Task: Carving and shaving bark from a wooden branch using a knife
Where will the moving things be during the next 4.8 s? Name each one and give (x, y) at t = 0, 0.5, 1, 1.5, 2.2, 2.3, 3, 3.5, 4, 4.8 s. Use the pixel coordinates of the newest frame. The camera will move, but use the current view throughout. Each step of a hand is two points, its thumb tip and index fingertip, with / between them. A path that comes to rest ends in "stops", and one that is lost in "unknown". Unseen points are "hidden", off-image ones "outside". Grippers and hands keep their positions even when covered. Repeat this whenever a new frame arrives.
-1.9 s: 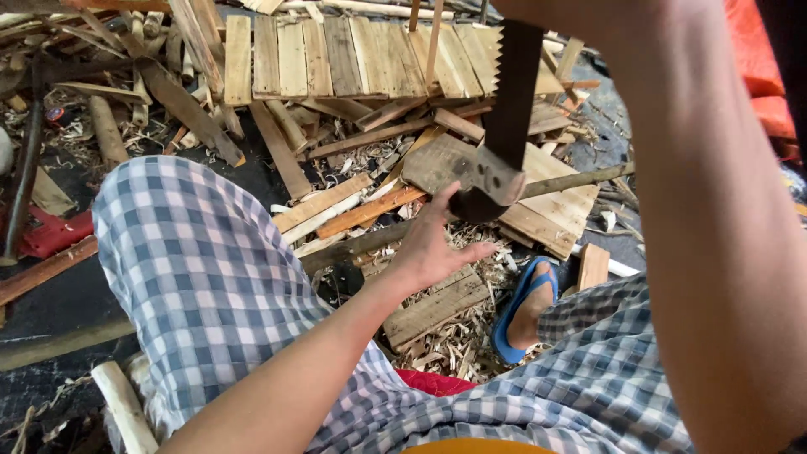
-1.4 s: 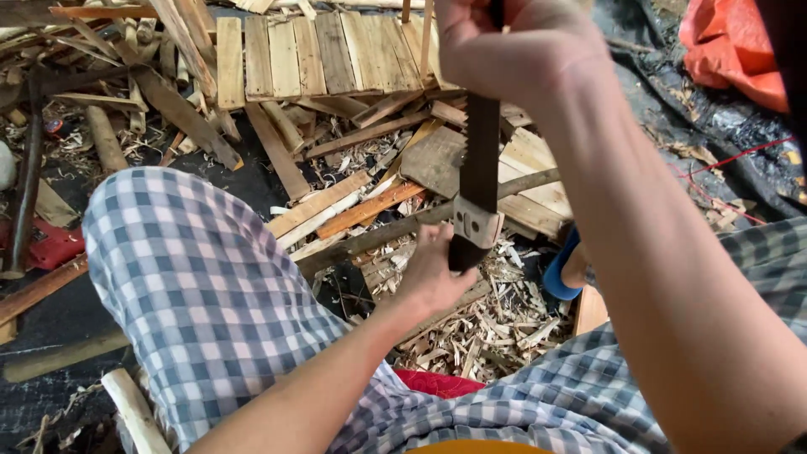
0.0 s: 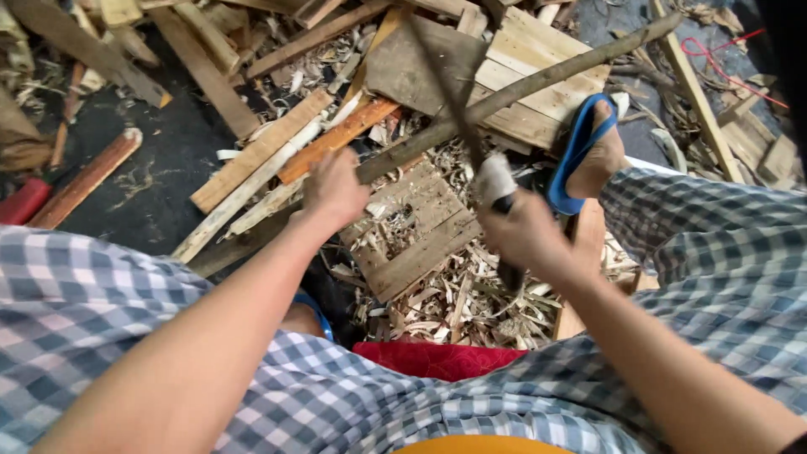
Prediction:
hand saw with black and white handle: (469, 136) (430, 217) (423, 225) (423, 222) (405, 199) (401, 197) (427, 231) (429, 234) (426, 231) (395, 179)
left hand: (364, 189)/(354, 167) (340, 182)/(346, 180) (338, 186)/(337, 189) (340, 190)/(339, 193) (346, 193)/(345, 199) (348, 195)/(346, 198) (342, 195)/(343, 197) (342, 196)/(341, 199) (339, 189)/(339, 194) (349, 194)/(349, 196)
right hand: (477, 221)/(480, 229) (452, 282)/(457, 285) (460, 303)/(470, 300) (460, 300)/(464, 299) (437, 270)/(443, 267) (432, 268)/(440, 267) (469, 317)/(476, 312) (474, 317)/(480, 309) (472, 311)/(480, 301) (431, 246)/(438, 243)

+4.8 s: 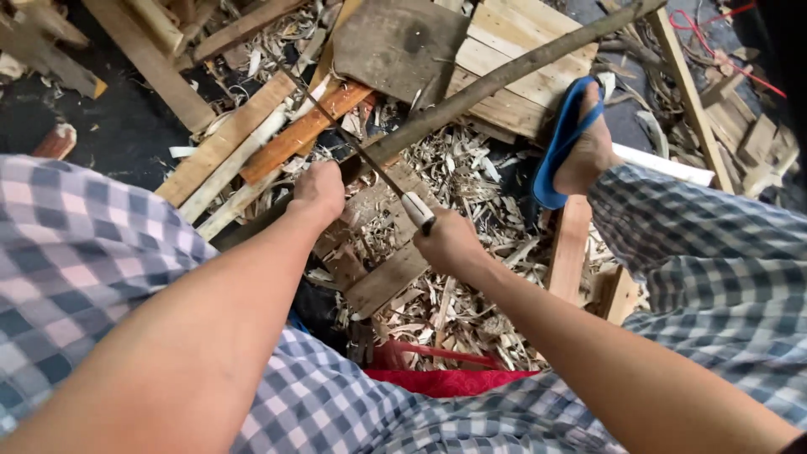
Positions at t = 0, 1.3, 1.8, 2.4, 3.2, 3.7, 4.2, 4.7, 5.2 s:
hand saw with black and white handle: (378, 170) (410, 218) (417, 231) (383, 195) (405, 220) (404, 202) (419, 221) (423, 216) (423, 216)
left hand: (329, 186)/(328, 187) (332, 187)/(329, 185) (328, 187)/(329, 189) (326, 196)/(328, 201) (324, 193)/(324, 195) (329, 193)/(329, 195) (341, 203)/(332, 179) (348, 223)/(332, 201) (337, 231)/(318, 204)
right hand: (418, 240)/(424, 236) (450, 309)/(457, 299) (463, 315)/(471, 308) (420, 273)/(428, 267) (449, 311)/(453, 298) (432, 278)/(438, 278) (453, 300)/(456, 296) stops

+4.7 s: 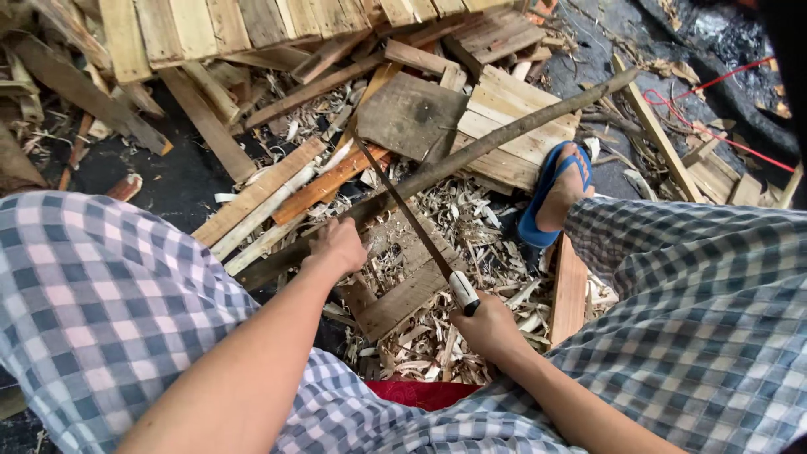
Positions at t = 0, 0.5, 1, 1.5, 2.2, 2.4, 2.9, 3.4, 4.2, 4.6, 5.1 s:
hand saw with black and white handle: (427, 242) (428, 242) (427, 242) (423, 239) (424, 243) (426, 246) (429, 245) (433, 250) (428, 244) (395, 225) (405, 233)
long bark-covered branch: (436, 172) (439, 170) (437, 179) (432, 189) (430, 179) (431, 182) (426, 180) (435, 173) (434, 166) stops
left hand: (361, 250)/(348, 231) (351, 257)/(336, 234) (353, 264)/(344, 246) (340, 283)/(331, 263) (343, 275)/(337, 257) (336, 266)/(334, 248) (332, 243)/(328, 221) (342, 241)/(333, 220) (328, 230)/(331, 234) (330, 235)/(330, 239) (333, 233)/(326, 222)
right hand: (452, 321)/(457, 315) (451, 323)/(458, 318) (452, 319)/(459, 314) (452, 310)/(458, 311) (448, 317)/(457, 315) (450, 316)/(457, 314) (459, 320)/(467, 315) (455, 320)/(461, 313) (458, 315)/(459, 313) (418, 287)/(426, 295) (420, 298)/(434, 300)

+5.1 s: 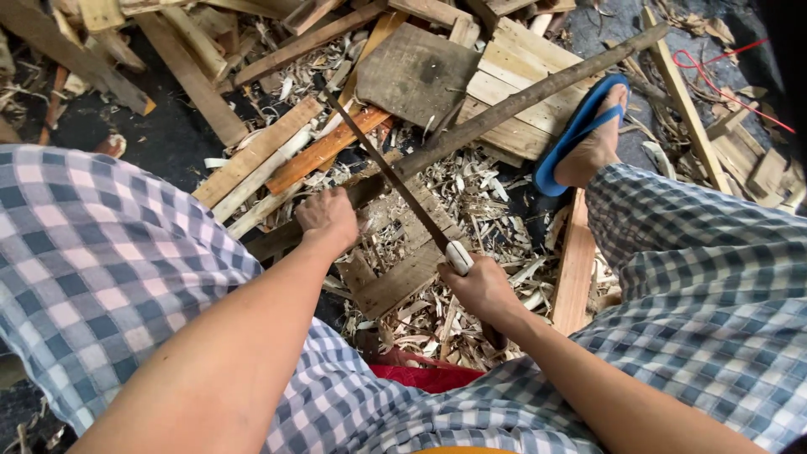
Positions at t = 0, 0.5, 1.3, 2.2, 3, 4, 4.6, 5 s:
hand saw with black and white handle: (420, 212) (421, 219) (419, 216) (420, 211) (415, 204) (428, 246) (387, 193) (389, 199)
long bark-covered branch: (451, 140) (433, 154) (419, 159) (416, 161) (446, 143) (450, 139) stops
left hand: (342, 208)/(335, 195) (276, 211)/(251, 209) (227, 254)/(235, 267) (224, 240)/(230, 250) (344, 197)/(342, 199) (333, 205)/(331, 209) stops
right hand: (434, 280)/(447, 282) (432, 283)/(444, 282) (432, 277)/(444, 278) (442, 272)/(449, 270) (428, 269)/(440, 268) (454, 318)/(461, 321) (405, 262)/(417, 264) (409, 265)/(418, 266)

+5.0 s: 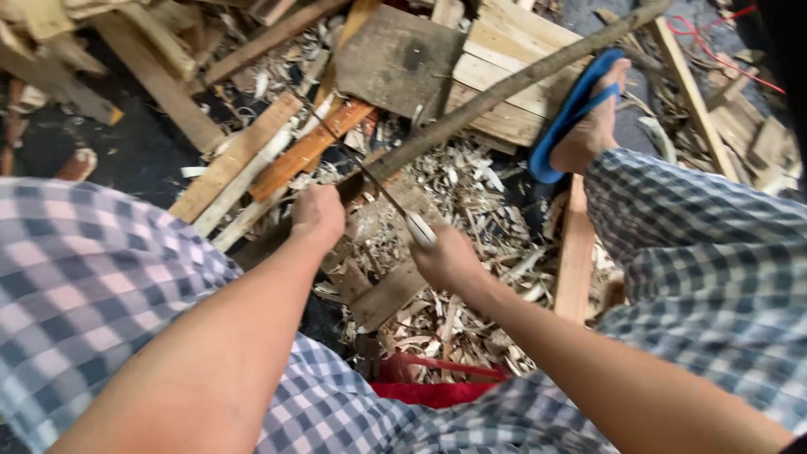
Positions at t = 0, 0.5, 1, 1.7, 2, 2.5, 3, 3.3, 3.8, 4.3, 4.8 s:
hand saw with black and white handle: (382, 190) (391, 196) (401, 213) (383, 180) (423, 232) (427, 240) (428, 255) (378, 189) (374, 181) (379, 190) (378, 180)
right hand: (406, 255)/(414, 256) (419, 259)/(432, 265) (429, 278)/(439, 276) (405, 242)/(416, 241) (449, 308)/(461, 313) (452, 313)/(463, 313) (459, 321)/(466, 318) (395, 245)/(409, 247) (395, 240)/(408, 244) (401, 248)/(413, 247) (394, 244)/(405, 247)

